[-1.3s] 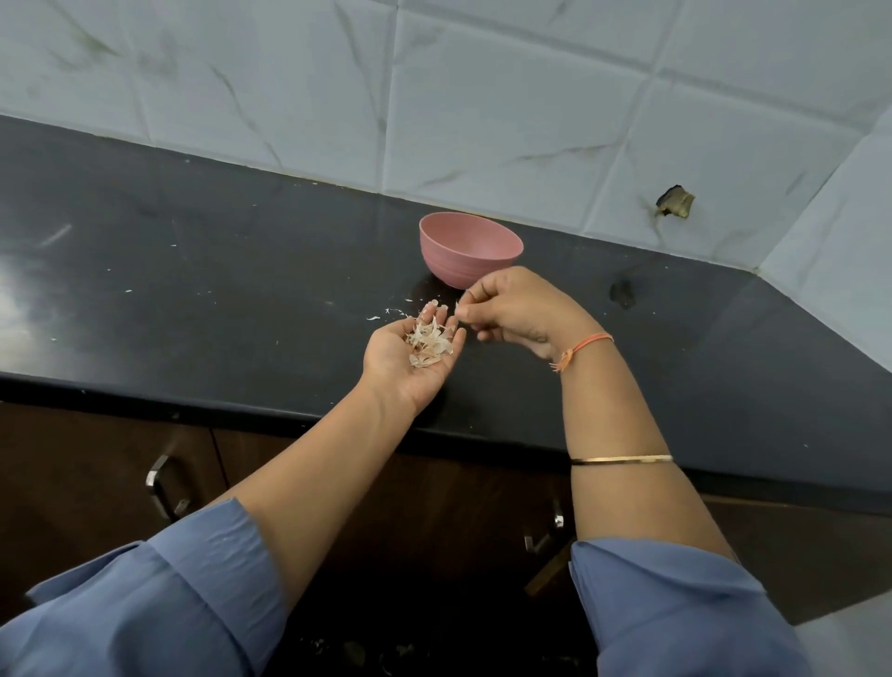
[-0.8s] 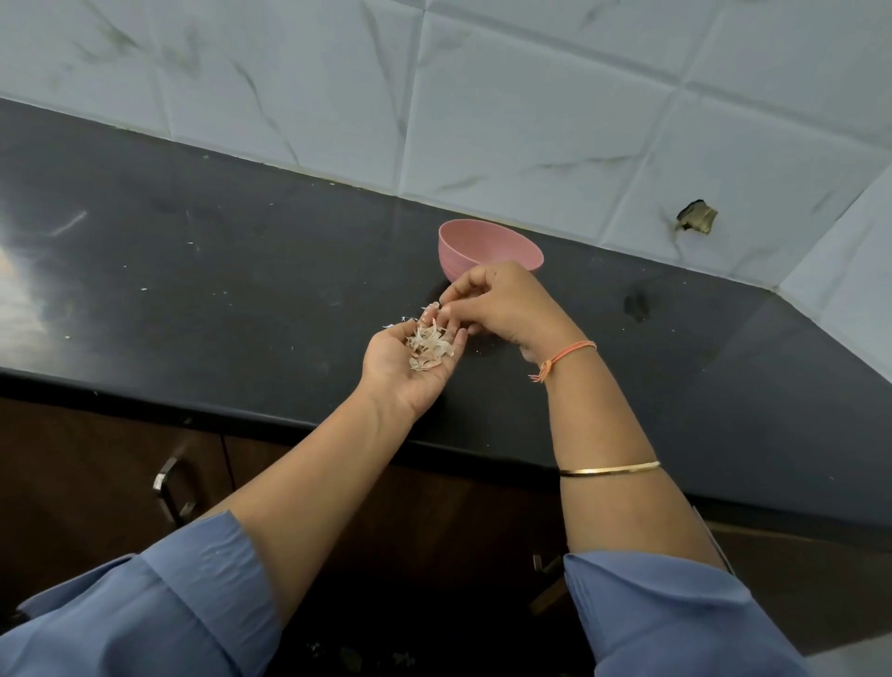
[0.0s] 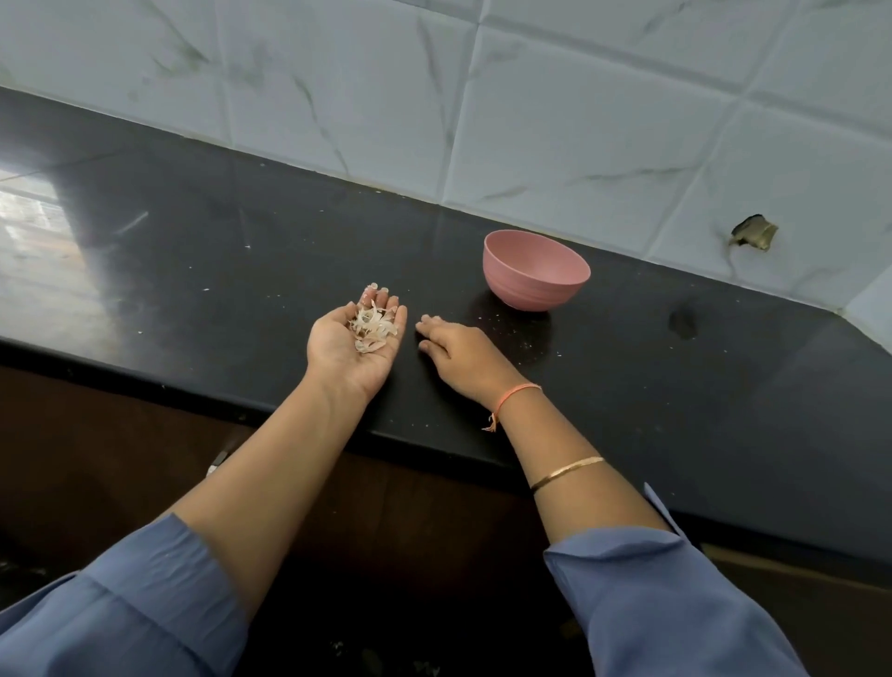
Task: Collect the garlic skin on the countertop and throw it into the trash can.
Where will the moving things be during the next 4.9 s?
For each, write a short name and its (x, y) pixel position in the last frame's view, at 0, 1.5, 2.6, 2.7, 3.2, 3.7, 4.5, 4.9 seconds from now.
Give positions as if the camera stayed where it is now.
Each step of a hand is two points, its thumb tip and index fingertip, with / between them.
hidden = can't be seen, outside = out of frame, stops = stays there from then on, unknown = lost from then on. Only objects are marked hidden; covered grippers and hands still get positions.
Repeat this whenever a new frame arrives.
bunch of white garlic skins: (372, 328) (419, 345) (416, 343) (415, 346) (417, 350) (418, 360) stops
left hand: (362, 305)/(384, 281) (412, 320)/(439, 304) (409, 324)/(434, 306) (408, 325)/(433, 307) (410, 329)/(435, 311) (412, 336)/(437, 319) (413, 332)/(441, 318) (408, 335)/(433, 322)
right hand: (425, 341)/(420, 321) (440, 306)/(423, 310) (502, 300)/(468, 297) (514, 312)/(484, 309) (494, 364)/(469, 351) (478, 320)/(461, 311) (445, 316)/(431, 316) (451, 316)/(454, 316)

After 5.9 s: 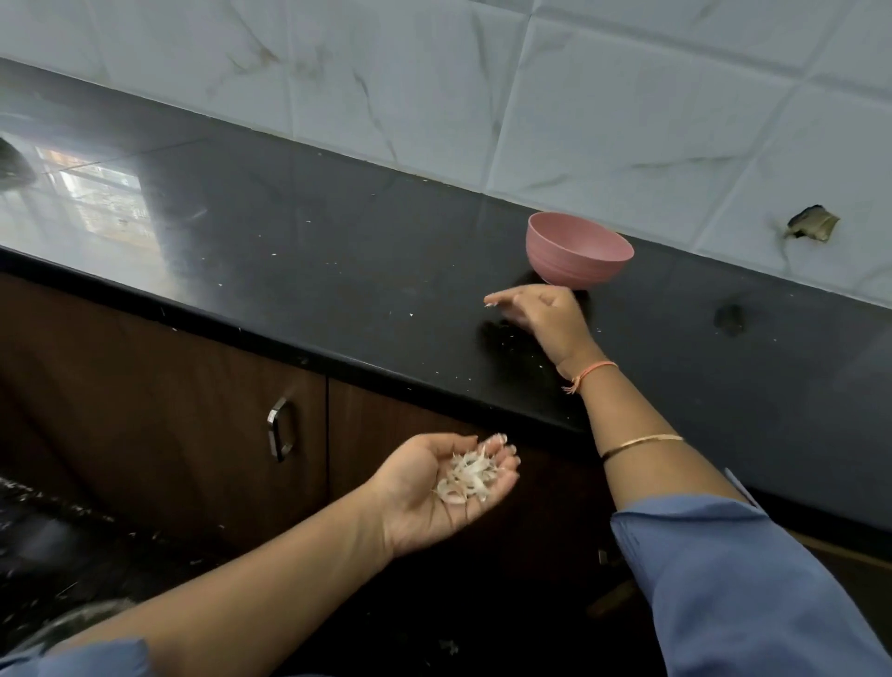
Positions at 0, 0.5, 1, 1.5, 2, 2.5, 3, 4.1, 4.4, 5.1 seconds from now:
bunch of white garlic skins: (468, 475) (464, 458) (461, 457) (441, 446) (445, 444) (462, 451) (461, 450) (447, 445) (443, 443) (436, 441)
left hand: (486, 448)/(513, 448) (478, 438)/(507, 445) (480, 441)/(505, 447) (456, 434)/(488, 440) (457, 436)/(488, 440) (474, 441)/(509, 449) (472, 439)/(505, 446) (459, 433)/(494, 442) (454, 433)/(488, 439) (448, 430)/(480, 436)
right hand: (512, 301)/(487, 297) (475, 317)/(448, 318) (445, 322)/(416, 326) (477, 335)/(444, 342) (538, 310)/(505, 308) (511, 332)/(480, 331) (544, 302)/(520, 299) (467, 365)/(432, 368) (528, 326)/(509, 320) (452, 355)/(425, 343)

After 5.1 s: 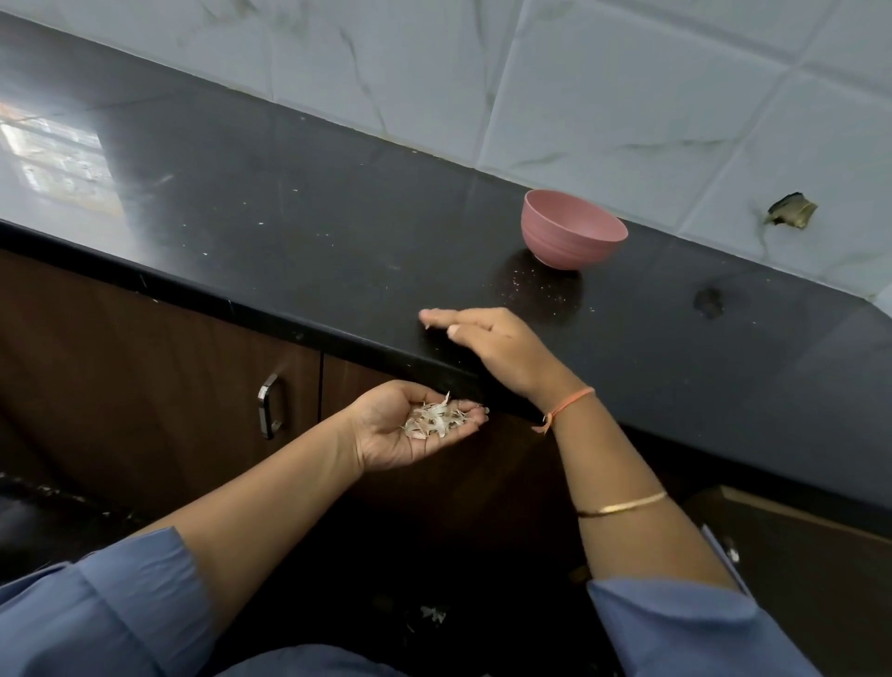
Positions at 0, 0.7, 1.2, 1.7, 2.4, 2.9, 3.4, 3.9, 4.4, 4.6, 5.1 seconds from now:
bunch of white garlic skins: (435, 417) (440, 419) (396, 440) (150, 518) hidden hidden outside outside outside hidden hidden
left hand: (447, 407)/(480, 412) (449, 408)/(480, 415) (399, 417)/(430, 412) (115, 488)/(161, 455) outside unknown
right hand: (452, 331)/(424, 319) (495, 335)/(480, 312) (479, 427)/(463, 408) (198, 470)/(150, 469) outside outside outside outside (47, 566)/(68, 542) (120, 471)/(90, 475) (364, 286)/(325, 289)

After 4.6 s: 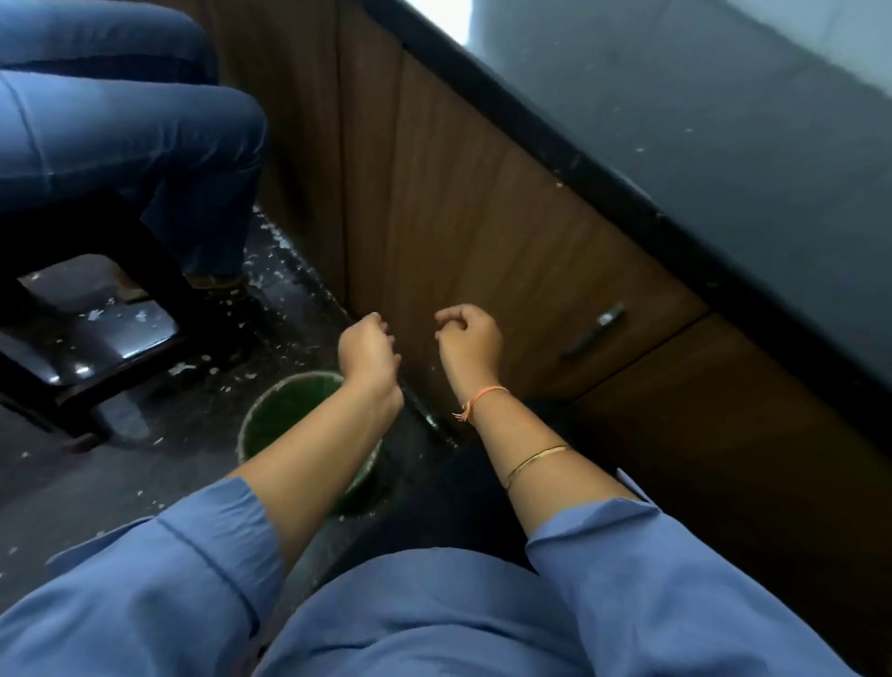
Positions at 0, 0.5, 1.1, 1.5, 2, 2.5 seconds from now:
left hand: (374, 319)/(382, 315) (793, 244)/(834, 243) outside outside outside outside
right hand: (452, 329)/(431, 320) outside/(885, 253) outside outside outside outside

